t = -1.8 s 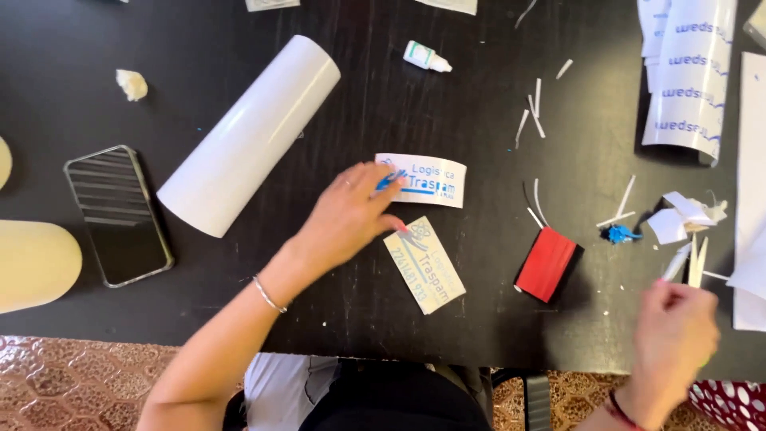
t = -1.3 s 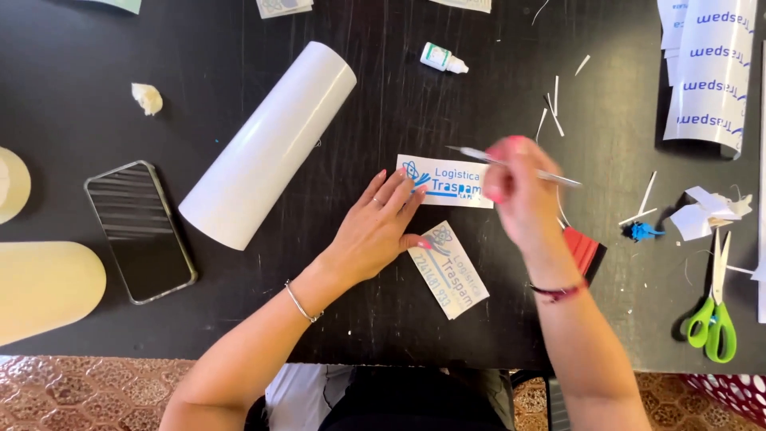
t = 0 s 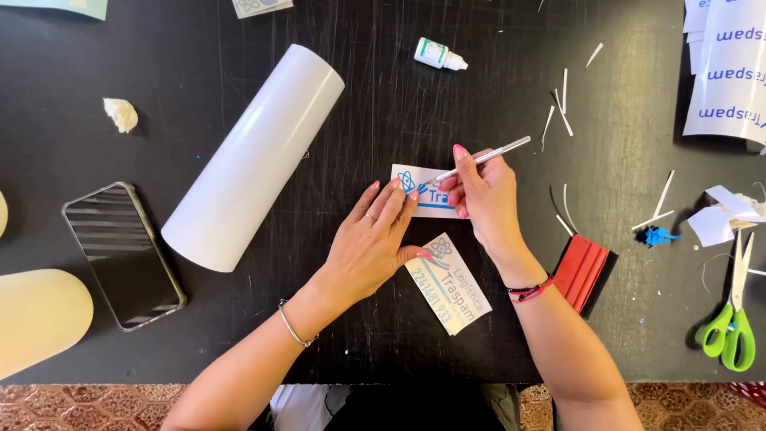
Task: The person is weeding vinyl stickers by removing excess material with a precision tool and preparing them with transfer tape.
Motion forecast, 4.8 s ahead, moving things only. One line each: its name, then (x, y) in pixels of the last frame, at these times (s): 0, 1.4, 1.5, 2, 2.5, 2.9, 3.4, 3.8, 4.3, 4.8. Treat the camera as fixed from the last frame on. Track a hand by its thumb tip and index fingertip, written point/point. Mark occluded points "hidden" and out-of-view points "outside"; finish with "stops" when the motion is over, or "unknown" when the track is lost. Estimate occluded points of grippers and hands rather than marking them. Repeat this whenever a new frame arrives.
white sticker with bright blue logo: (433, 192) (439, 191) (425, 166) (416, 146) stops
silver craft knife: (481, 159) (500, 154) (541, 149) (575, 268) (543, 266) (517, 270) (517, 270) (518, 270) (587, 265) (515, 285)
left hand: (431, 254)/(415, 194) (428, 233)/(412, 175) (412, 209)/(389, 160) (432, 299)/(466, 256) (451, 299)/(448, 257) (442, 288)/(440, 260) (426, 274)/(433, 264) (446, 293)/(436, 268) (429, 294)/(439, 278) (438, 297)/(439, 281)
right hand: (457, 145)/(458, 168) (488, 134)/(482, 160) (538, 124)/(524, 154) (575, 246)/(559, 275) (543, 248)/(524, 268) (518, 252)/(501, 272) (521, 253)/(505, 274) (523, 252)/(507, 276) (582, 255)/(568, 258) (494, 280)/(480, 272)

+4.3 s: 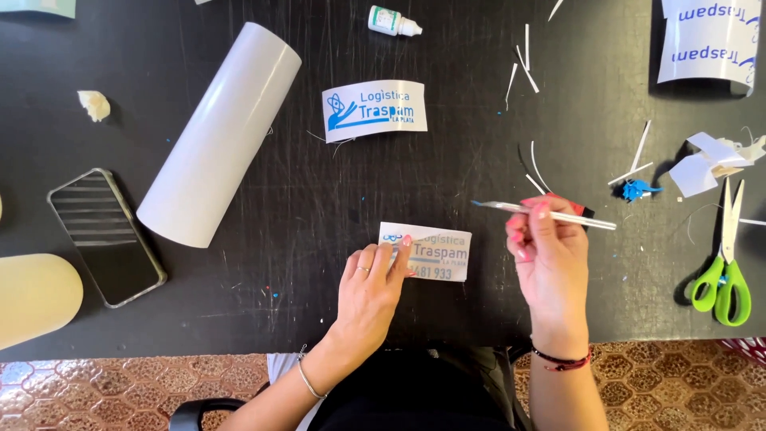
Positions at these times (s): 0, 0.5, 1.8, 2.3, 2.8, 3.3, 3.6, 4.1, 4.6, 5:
transfer-taped sticker with phone number: (425, 253) (422, 250) (425, 253) (422, 253) (414, 257) (381, 253) (387, 252) (408, 255) (442, 259) (439, 262)
silver craft knife: (546, 214) (477, 241) (465, 274) (464, 274) (542, 261) (522, 272) (484, 265) (473, 264) (526, 284) (510, 278)
left hand: (400, 260)/(404, 241) (407, 261)/(404, 244) (404, 260)/(397, 262) (399, 258)/(406, 258) (392, 261)/(397, 259) (371, 269)/(380, 258) (384, 266)/(390, 259) (384, 269)/(385, 269) (394, 273)/(397, 270) (398, 279)/(400, 272)
right hand: (540, 205)/(526, 210) (458, 239)/(440, 230) (452, 263)/(455, 276) (441, 266)/(447, 272) (544, 247)/(533, 239) (519, 261)/(513, 266) (472, 257)/(486, 254) (455, 261)/(482, 250) (530, 285)/(531, 283) (514, 276)/(515, 288)

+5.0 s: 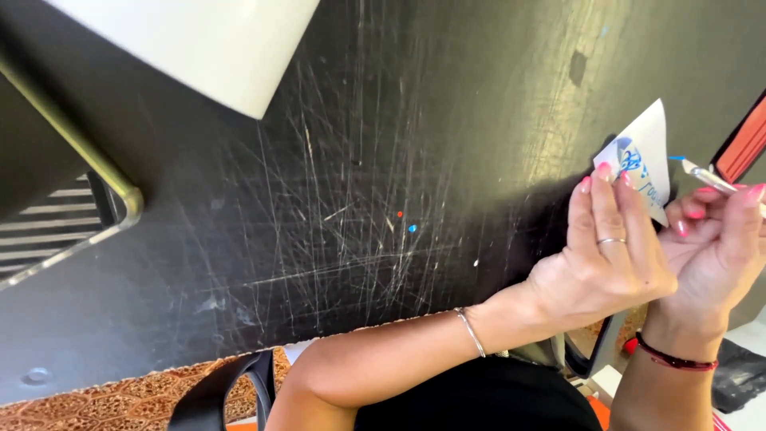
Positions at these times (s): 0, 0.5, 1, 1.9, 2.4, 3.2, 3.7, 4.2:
transfer-taped sticker with phone number: (636, 162) (633, 155) (635, 156) (638, 152) (652, 165) (660, 163) stops
silver craft knife: (725, 188) (713, 179) (724, 181) (713, 176) (711, 203) (699, 221) stops
left hand: (626, 191)/(630, 180) (617, 179)/(622, 179) (618, 178)/(625, 176) (644, 185)/(634, 178) (673, 197)/(674, 179) (634, 179)/(665, 177) stops
right hand: (752, 187)/(724, 200) (740, 178)/(717, 186) (751, 173)/(700, 188) (742, 184)/(694, 190) (692, 196)/(700, 194) (674, 214)/(684, 208) stops

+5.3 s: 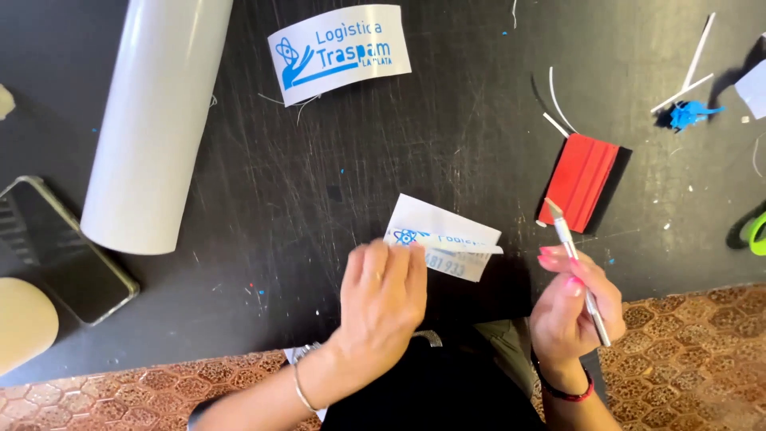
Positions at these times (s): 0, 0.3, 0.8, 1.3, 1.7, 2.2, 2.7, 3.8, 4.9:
transfer-taped sticker with phone number: (442, 238) (456, 225) (452, 226) (453, 225) (447, 226) (438, 228) (430, 223) (437, 224) (439, 225)
silver craft knife: (578, 272) (485, 270) (474, 264) (479, 262) (441, 229) (494, 223) (494, 219) (444, 234) (493, 259)
left hand: (392, 250)/(408, 257) (417, 217)/(407, 220) (452, 271)/(448, 253) (435, 258)/(429, 211) (414, 244)/(419, 210) (406, 241)/(387, 197) (380, 248)/(378, 217) (404, 242)/(391, 198) (449, 315)/(435, 249)
right hand: (573, 282)/(575, 267) (467, 276)/(451, 256) (458, 273)/(448, 258) (466, 268)/(452, 256) (436, 240)/(417, 216) (488, 230)/(469, 215) (466, 231)/(462, 209) (424, 259)/(405, 242) (460, 279)/(471, 240)

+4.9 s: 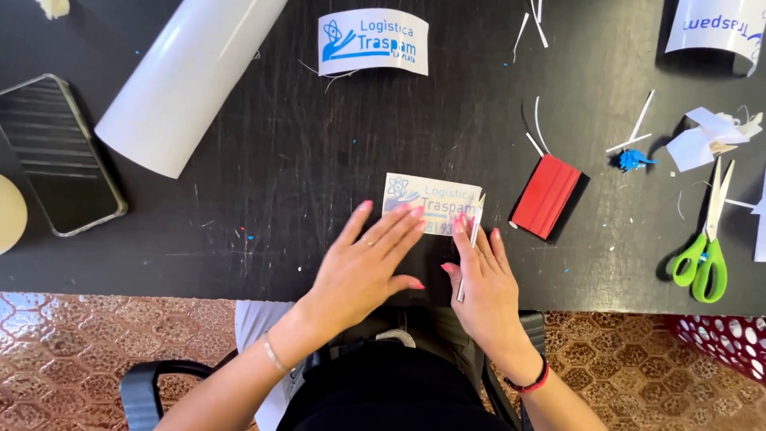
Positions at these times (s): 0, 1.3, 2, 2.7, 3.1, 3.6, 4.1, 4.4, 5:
transfer-taped sticker with phone number: (432, 205) (421, 223) (414, 133) outside hidden hidden hidden hidden hidden
silver craft knife: (472, 247) (496, 172) (541, 150) (490, 150) (476, 146) (489, 140) stops
stack of transfer-taped stickers: hidden outside outside outside outside (438, 107) (417, 105) (431, 91) (427, 113)
left hand: (427, 287)/(426, 221) (412, 218)/(411, 172) (388, 117)/(379, 143) outside outside (446, 133)/(448, 102) (429, 124)/(420, 103) (408, 76)/(408, 87) (435, 133)/(434, 117)
right hand: (441, 261)/(457, 223) (457, 202)/(472, 193) (504, 158)/(517, 144) (452, 161)/(458, 148) (500, 161)/(486, 118) (464, 78)/(468, 70) (443, 98)/(461, 84) (497, 68)/(514, 49) (424, 120)/(449, 70)

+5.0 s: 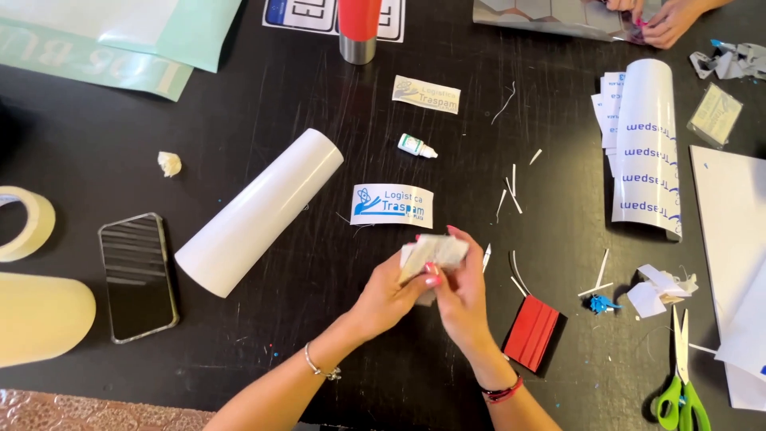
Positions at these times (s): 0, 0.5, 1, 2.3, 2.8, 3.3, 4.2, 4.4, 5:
stack of transfer-taped stickers: (432, 260) (425, 258) (430, 271) hidden (404, 321) (442, 288) (457, 252) stops
clear plastic packet of stickers: (716, 114) (716, 114) (716, 114) (722, 109) (524, 213) (383, 314) (412, 301) stops
left hand: (438, 278)/(437, 264) (417, 266)/(413, 267) (372, 255)/(398, 251) unknown
right hand: (430, 266)/(449, 231) (424, 274)/(435, 251) (478, 261)/(470, 264) (706, 123)/(734, 131) (596, 235)/(584, 223) (496, 275)/(483, 240) (581, 263)/(586, 225) (517, 269)/(511, 254) (579, 254)/(585, 231)

